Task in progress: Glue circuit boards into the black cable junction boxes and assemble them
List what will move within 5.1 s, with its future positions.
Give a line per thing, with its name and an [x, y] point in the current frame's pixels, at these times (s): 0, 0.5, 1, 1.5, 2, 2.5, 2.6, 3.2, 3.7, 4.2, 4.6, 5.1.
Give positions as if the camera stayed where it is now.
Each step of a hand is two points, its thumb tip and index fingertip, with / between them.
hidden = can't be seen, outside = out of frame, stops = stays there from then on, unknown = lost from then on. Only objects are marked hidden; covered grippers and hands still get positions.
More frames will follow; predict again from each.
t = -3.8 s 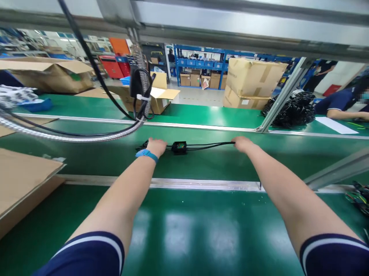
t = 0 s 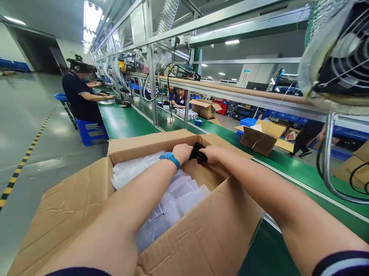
black plastic box shell: hidden [236, 160] outside outside outside outside stops
black plastic box shell: hidden [239, 176] outside outside outside outside outside outside outside stops
right hand: [202, 156]/[200, 152] [248, 190]/[245, 185] unknown

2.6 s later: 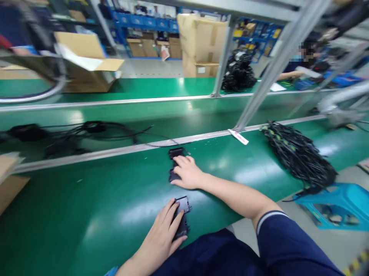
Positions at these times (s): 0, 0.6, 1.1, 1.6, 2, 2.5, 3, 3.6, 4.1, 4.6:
black plastic box shell: [176, 163] [180, 164] [184, 165] stops
black plastic box shell: [182, 205] [191, 187] stops
black plastic box shell: [181, 225] hidden hidden hidden [280, 224] stops
round green circuit board with cables: hidden hidden [234, 148] [245, 133] [277, 84] [313, 107] [280, 119] [259, 124] [292, 143] [191, 171]
round green circuit board with cables: hidden hidden [233, 152] [245, 142] [273, 103] hidden hidden [247, 148] [268, 157] [178, 185]
round green circuit board with cables: hidden hidden [238, 154] [254, 150] [283, 120] hidden hidden [246, 157] [274, 168] [173, 209]
round green circuit board with cables: hidden hidden [247, 156] [269, 157] [305, 134] hidden hidden [255, 167] [286, 182] [168, 237]
round green circuit board with cables: hidden hidden [256, 157] [286, 163] [341, 147] hidden hidden [268, 178] [302, 195] [160, 273]
left hand: [181, 232]/[183, 212] [183, 169]/[185, 153] [240, 164]/[236, 159] [269, 144]/[257, 139] [304, 107]/[277, 109] [323, 131]/[304, 123] [285, 150]/[272, 145] [267, 172]/[261, 171] [307, 203]/[304, 214] unknown
right hand: [170, 186]/[173, 174] [272, 141]/[278, 137] [254, 160]/[254, 158] [266, 169]/[273, 167] [293, 154]/[293, 158] [274, 165]/[283, 147] [278, 166]/[272, 169] [272, 187]/[274, 183] [330, 215]/[306, 202] [291, 174]/[282, 170]

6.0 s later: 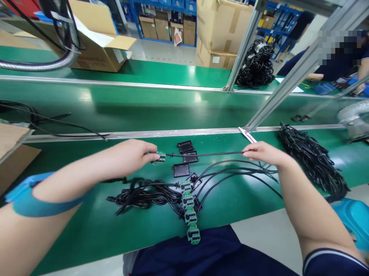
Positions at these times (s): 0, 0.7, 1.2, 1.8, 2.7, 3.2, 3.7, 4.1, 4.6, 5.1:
round green circuit board with cables: [160, 157] [184, 133] stops
round green circuit board with cables: [186, 187] [186, 187] [189, 183] [181, 147] [192, 157] [192, 155] [187, 145] stops
round green circuit board with cables: [188, 202] [188, 202] [188, 202] [188, 202] [188, 202] [188, 202] [188, 202] [188, 202] [190, 189] [190, 185]
left hand: [162, 154]/[151, 160] [189, 157]/[182, 158] [189, 188]/[183, 188] [184, 149]/[175, 149] [185, 159]/[182, 152] [179, 158]/[176, 160] [185, 172]/[183, 157] [192, 181]/[186, 178] [192, 193]/[183, 192] [190, 171]/[179, 177]
right hand: [244, 154]/[244, 157] [203, 175]/[203, 171] [208, 181]/[214, 186] [245, 167]/[253, 169] [274, 146]/[272, 144] [290, 141]/[291, 138] [199, 167]/[196, 152] [200, 179]/[203, 177] [209, 177]/[209, 176] [231, 154]/[232, 155]

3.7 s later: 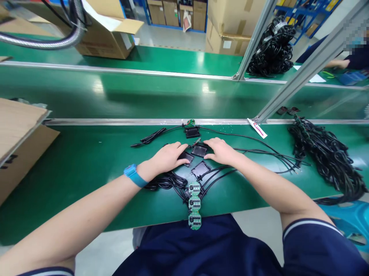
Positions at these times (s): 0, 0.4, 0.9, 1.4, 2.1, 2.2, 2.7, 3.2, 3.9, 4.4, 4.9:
black plastic box shell: [199, 151] [194, 143] stops
round green circuit board with cables: [194, 189] [194, 189] [194, 177] [194, 173] [191, 165] [190, 163] [188, 160] [188, 163] [187, 169] stops
round green circuit board with cables: [195, 221] [195, 221] [195, 221] [195, 221] [195, 221] [195, 221] [186, 213] stops
left hand: [190, 161]/[188, 146] [197, 169]/[191, 166] [196, 180]/[187, 178] [195, 159]/[184, 164] [168, 203]/[179, 193] [160, 196]/[169, 185] [148, 206]/[157, 198] [155, 173]/[152, 167] [146, 178]/[148, 174] [140, 179]/[149, 171] [132, 225]/[137, 225]
right hand: [204, 156]/[201, 142] [204, 167]/[207, 166] [214, 167]/[213, 166] [237, 146]/[238, 147] [189, 165]/[193, 163] [189, 162]/[193, 160] [187, 159]/[190, 158] [182, 164]/[184, 165] [177, 188]/[173, 187] [176, 191]/[172, 188] [181, 201]/[176, 198]

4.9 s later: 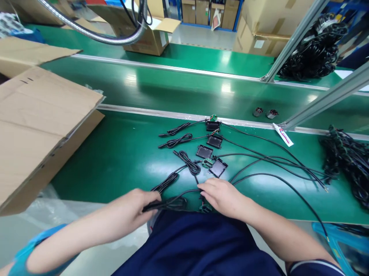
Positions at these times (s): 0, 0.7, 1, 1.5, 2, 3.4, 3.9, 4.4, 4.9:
black plastic box shell: [218, 168] [218, 168] [218, 168] [218, 168] [218, 168] hidden [207, 166] stops
round green circuit board with cables: [208, 164] [206, 164] [206, 158] [203, 152] stops
round green circuit board with cables: hidden [215, 197] [215, 197] [210, 193] [208, 192] hidden [205, 164] [220, 174] [220, 174]
round green circuit board with cables: [205, 207] [207, 206] [207, 206] [207, 206] [208, 200] [206, 205] [206, 205] [206, 205] [219, 188]
left hand: [159, 205]/[162, 206] [196, 171]/[197, 173] [188, 172]/[193, 174] [191, 176]/[195, 178] [206, 193]/[199, 192] [211, 184]/[207, 178] [202, 166]/[203, 160] [205, 212]/[212, 198] [217, 194]/[223, 182]
right hand: [201, 194]/[196, 190] [209, 166]/[208, 162] [206, 156]/[208, 157] [208, 199]/[213, 194] [207, 192]/[210, 194] [224, 204]/[229, 200] [209, 165]/[214, 165] [238, 185]/[235, 185] unknown

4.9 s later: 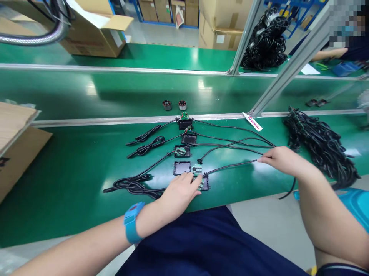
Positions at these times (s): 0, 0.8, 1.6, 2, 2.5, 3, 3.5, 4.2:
round green circuit board with cables: [197, 170] [197, 170] [194, 170] [187, 169] stops
white glue tube: [253, 122] [253, 122] [253, 122] [253, 122] [245, 116] [230, 113] [222, 87] [191, 94]
left hand: [197, 191]/[201, 178] [156, 193]/[161, 181] [148, 173]/[155, 172] [155, 163]/[148, 166] [184, 114]/[185, 117] [183, 114]/[182, 120] [186, 113]/[183, 120] [186, 121]/[188, 119]

